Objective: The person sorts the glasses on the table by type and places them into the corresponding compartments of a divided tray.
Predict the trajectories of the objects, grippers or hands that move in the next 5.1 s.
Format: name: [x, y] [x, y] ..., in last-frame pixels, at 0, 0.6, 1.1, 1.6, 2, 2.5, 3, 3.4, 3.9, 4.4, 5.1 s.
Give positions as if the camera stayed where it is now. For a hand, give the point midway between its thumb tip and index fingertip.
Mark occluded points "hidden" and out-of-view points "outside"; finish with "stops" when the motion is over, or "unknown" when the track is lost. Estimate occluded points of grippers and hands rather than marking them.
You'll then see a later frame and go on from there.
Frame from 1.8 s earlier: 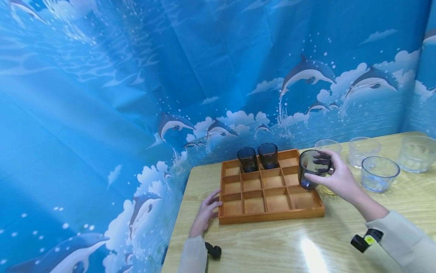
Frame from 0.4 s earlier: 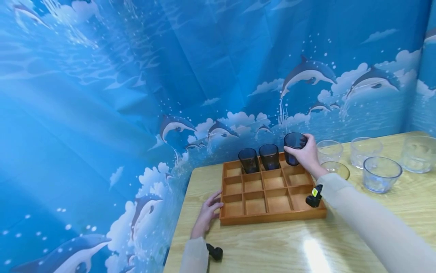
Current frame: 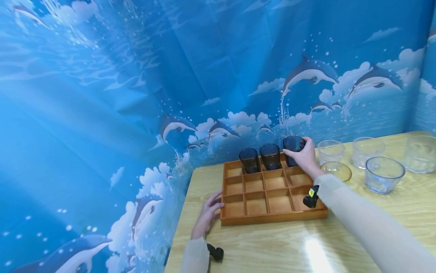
yellow glass: [337, 173] [337, 173] [337, 173] [337, 173] [337, 173] [337, 173] [337, 173] [337, 173] [337, 173] [333, 183] [327, 180]
right hand: [294, 142] [292, 146] [295, 145] [296, 144] [297, 146] [308, 151] [326, 156] [337, 164] [339, 170] [336, 172] [332, 169]

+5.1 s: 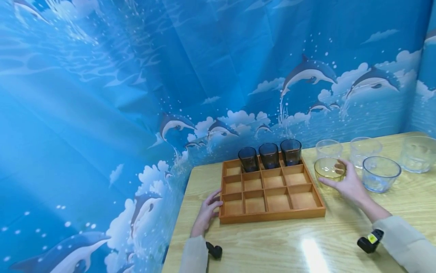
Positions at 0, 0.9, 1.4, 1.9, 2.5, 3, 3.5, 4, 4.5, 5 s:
yellow glass: [329, 174] [314, 167] [297, 168] [281, 170] [263, 172] [254, 173] [253, 175] stops
right hand: [331, 169] [315, 161] [297, 162] [281, 164] [262, 167] [254, 168] [253, 170] [252, 173] [255, 174] [262, 173]

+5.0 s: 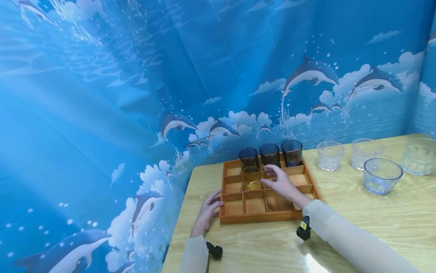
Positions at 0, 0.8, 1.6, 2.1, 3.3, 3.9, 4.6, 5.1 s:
light blue glass: [381, 177] [381, 177] [381, 177] [381, 177] [381, 177] [381, 176] [367, 174] [350, 171]
right hand: [262, 174] [282, 173] [315, 176] [343, 177] [392, 171] [385, 171] [371, 168] [354, 165]

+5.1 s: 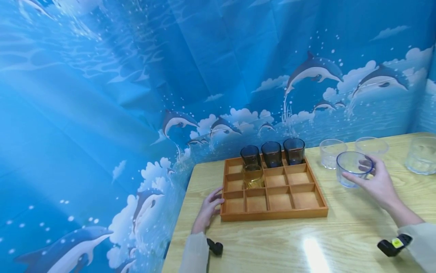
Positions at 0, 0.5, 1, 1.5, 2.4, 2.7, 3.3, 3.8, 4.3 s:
light blue glass: [354, 170] [332, 168] [310, 168] [291, 168] [276, 171] [275, 173] stops
right hand: [357, 164] [335, 162] [311, 162] [292, 162] [277, 166] [277, 167] [279, 170] [289, 169] [303, 169]

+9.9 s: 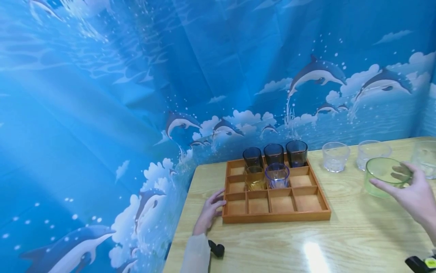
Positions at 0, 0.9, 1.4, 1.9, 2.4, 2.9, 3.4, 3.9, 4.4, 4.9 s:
green glass: [386, 178] [340, 174] [321, 172] [309, 170] [304, 172] stops
right hand: [389, 170] [342, 168] [322, 165] [310, 163] [305, 166] [306, 169] [317, 166] [335, 163] [347, 158] [340, 153]

